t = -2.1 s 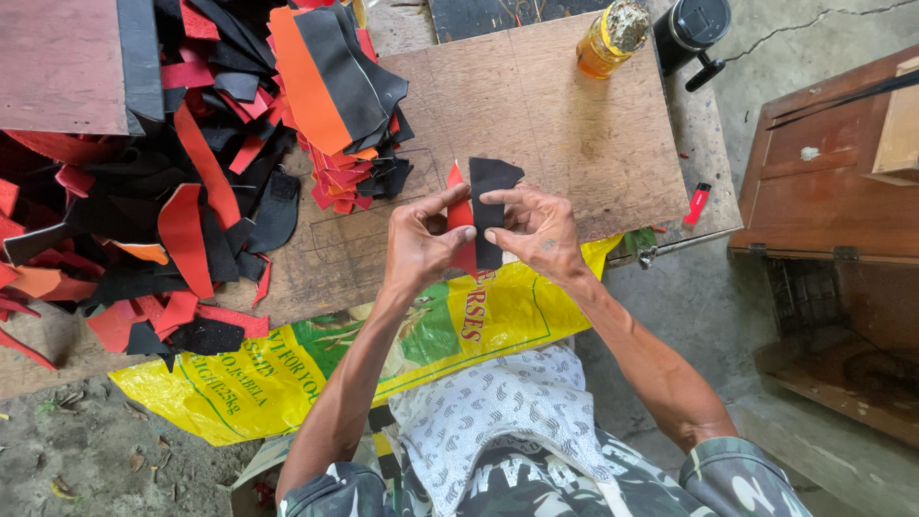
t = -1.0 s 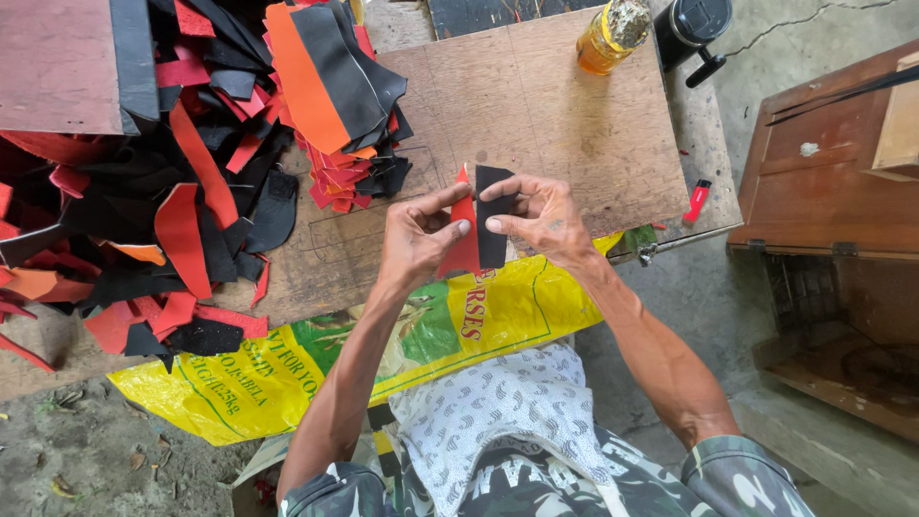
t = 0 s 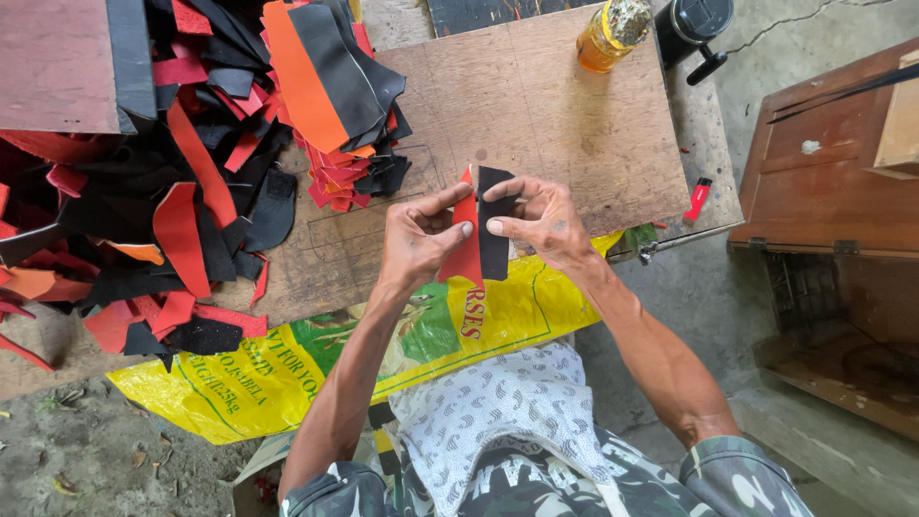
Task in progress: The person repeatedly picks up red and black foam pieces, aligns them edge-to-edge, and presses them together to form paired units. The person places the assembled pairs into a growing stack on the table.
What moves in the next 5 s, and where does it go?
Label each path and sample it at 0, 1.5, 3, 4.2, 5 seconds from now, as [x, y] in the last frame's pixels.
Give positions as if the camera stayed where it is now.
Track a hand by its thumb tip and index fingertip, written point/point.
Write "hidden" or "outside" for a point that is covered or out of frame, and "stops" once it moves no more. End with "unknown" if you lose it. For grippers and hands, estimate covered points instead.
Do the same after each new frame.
narrow red foam piece: [464, 230] [466, 236] [463, 251] stops
black foam piece: [494, 221] [495, 228] [493, 245] stops

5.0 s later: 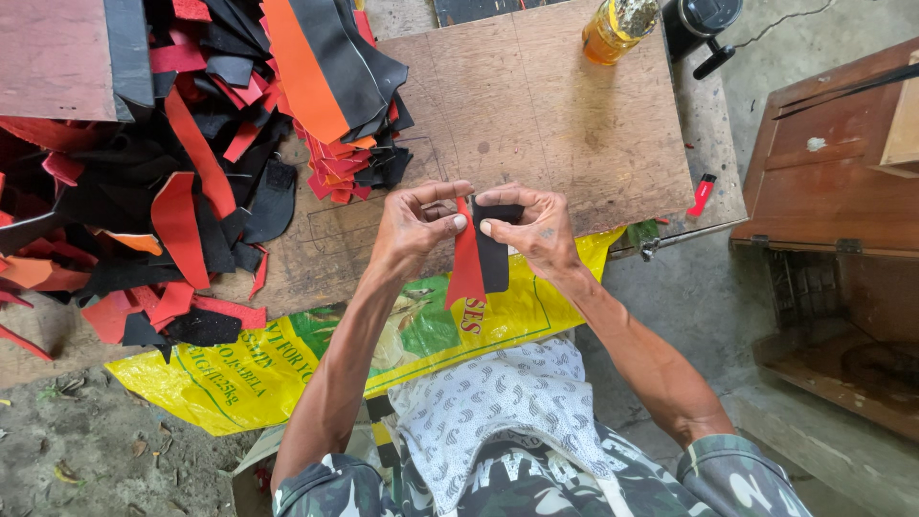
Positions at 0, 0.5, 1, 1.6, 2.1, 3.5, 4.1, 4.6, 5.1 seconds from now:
right hand: [487, 228]/[482, 202] [485, 230]/[479, 203] [484, 231]/[478, 204] [481, 229]/[477, 204] [485, 215]/[485, 198] [486, 209]/[487, 200] [486, 215]/[485, 209] [492, 212]/[491, 186] [485, 217]/[491, 193]

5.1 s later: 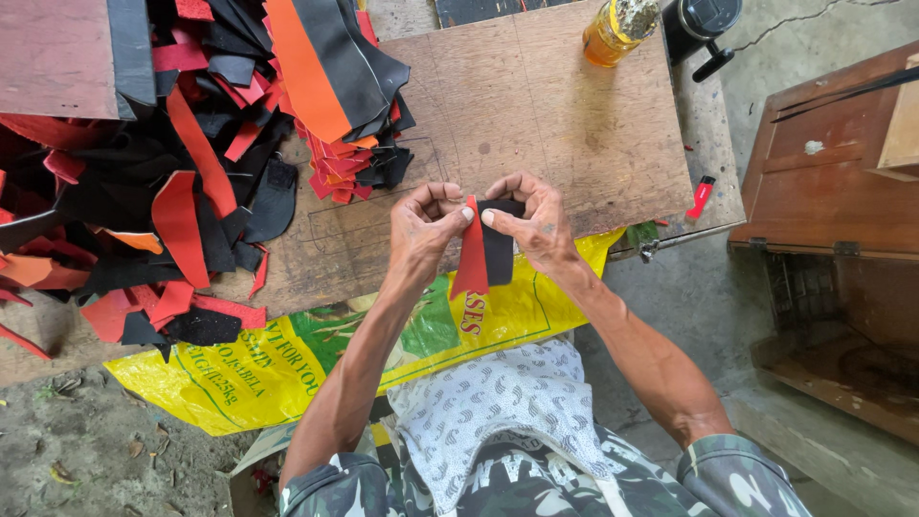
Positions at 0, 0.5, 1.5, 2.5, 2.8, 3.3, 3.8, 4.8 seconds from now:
narrow red foam piece: [471, 247] [475, 244] [479, 242] [472, 242] [476, 229] [476, 236] [469, 231] [459, 219]
black foam piece: [498, 241] [503, 239] [503, 238] [498, 232] [499, 213] [497, 217] [494, 216] [485, 196]
left hand: [469, 210]/[460, 193] [472, 203]/[461, 181] [472, 213]/[455, 204] [472, 208]/[455, 201] [464, 200]/[448, 176] [471, 207]/[456, 195] [474, 209]/[454, 173] [464, 189]/[435, 159]
right hand: [485, 217]/[491, 193] [495, 207]/[493, 197] [490, 216]/[494, 200] [485, 210]/[498, 169] [496, 213]/[487, 209] [489, 217]/[488, 221] [488, 219]/[494, 232] [481, 245]/[477, 250]

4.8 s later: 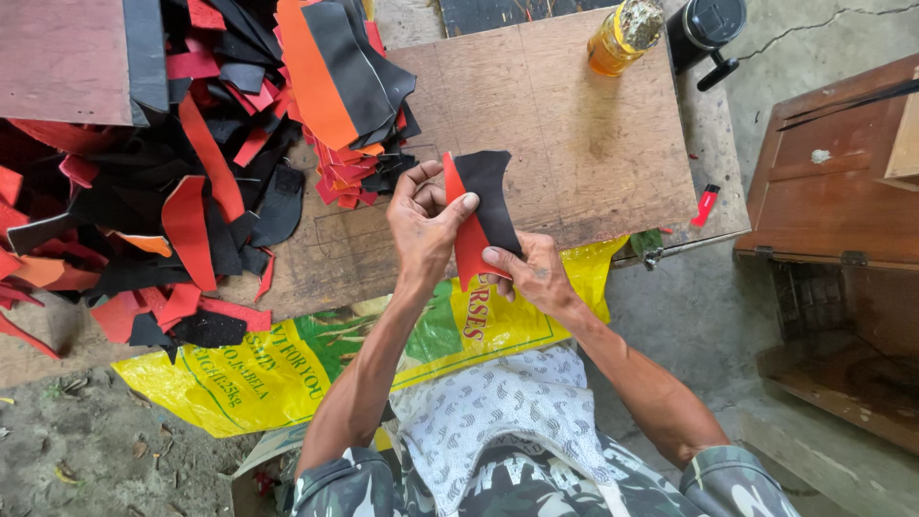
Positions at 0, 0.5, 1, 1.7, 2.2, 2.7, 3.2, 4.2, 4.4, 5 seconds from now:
narrow red foam piece: [465, 225] [477, 224] [492, 253] [352, 92] [364, 79] [370, 48] stops
black foam piece: [491, 203] [501, 204] [525, 243] [382, 70] [395, 62] [396, 19] stops
left hand: [470, 195]/[442, 167] [488, 225]/[487, 204] [501, 230]/[505, 239] [354, 48]/[332, 11] [381, 76]/[358, 25] [378, 83]/[305, 32] outside outside outside outside
right hand: [487, 251]/[484, 255] [498, 229]/[492, 215] [508, 202]/[507, 192] [527, 191]/[528, 155] [432, 135]/[436, 65] [408, 129]/[417, 54] [561, 25]/outside outside outside outside

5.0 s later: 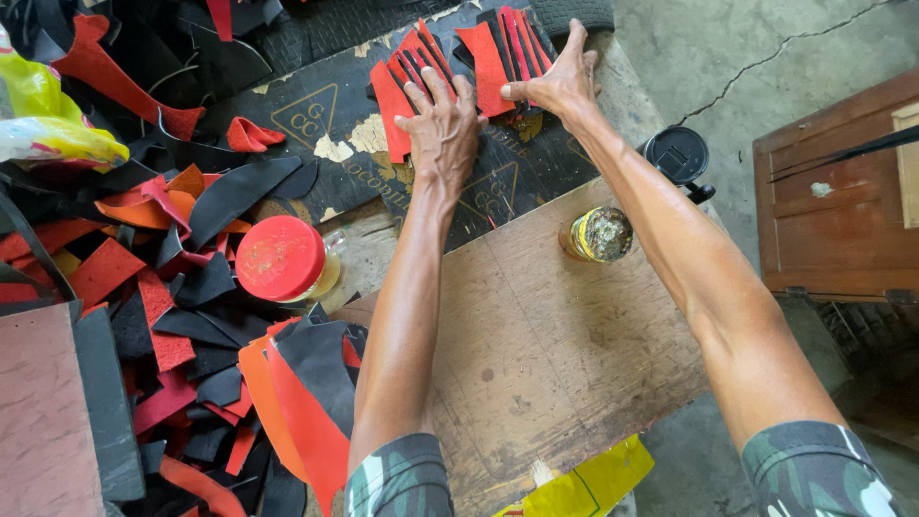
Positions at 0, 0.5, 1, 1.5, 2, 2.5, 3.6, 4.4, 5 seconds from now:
fanned stack of red and black foam pieces: [412, 89] [411, 93] [413, 104] [428, 131] [484, 314] [520, 332] [526, 370] [526, 370] [525, 383]
stack of red, pink and black foam pieces: [504, 60] [502, 65] [508, 78] [544, 90] [646, 319] [612, 281] [623, 311] stops
wide red foam piece: [392, 111] [391, 116] [392, 125] [423, 228] [458, 350] [503, 357] [504, 375] [502, 386] [479, 405]
left hand: [474, 121]/[450, 76] [452, 115]/[447, 81] [447, 109]/[443, 88] [440, 155]/[440, 120] [522, 330]/[521, 294] [565, 348]/[551, 320] [533, 422]/[523, 391] [521, 421]/[517, 397] [450, 461]/[446, 444]
right hand: [506, 96]/[582, 17] [504, 98]/[580, 20] [511, 104]/[570, 53] [558, 122]/[592, 50] [670, 368]/[669, 273] [615, 321]/[671, 247] [647, 328]/[647, 299] [559, 404]/[557, 362] [547, 404]/[527, 385]

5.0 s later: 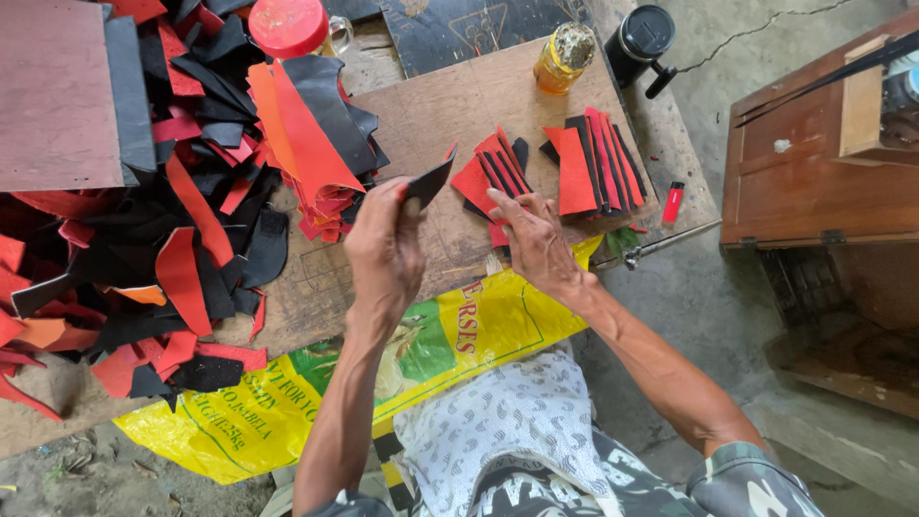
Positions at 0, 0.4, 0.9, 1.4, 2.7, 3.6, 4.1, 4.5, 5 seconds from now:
wide red foam piece: [449, 154] [451, 224] [427, 241] [388, 251] [423, 220] [425, 220] [424, 218] [424, 221] [415, 219]
black foam piece: [428, 185] [472, 262] [452, 264] [478, 240] [473, 208] stops
left hand: [415, 206]/[414, 189] [445, 238]/[449, 224] [420, 241]/[442, 255] [353, 240]/[383, 250] [435, 266]/[419, 207] stops
right hand: [509, 230]/[494, 190] [484, 264]/[474, 205] [455, 263]/[452, 218] [505, 230]/[512, 213] [478, 231]/[482, 198] [476, 230]/[479, 198] [477, 230]/[480, 197] [475, 231]/[479, 197] [462, 258]/[469, 209]

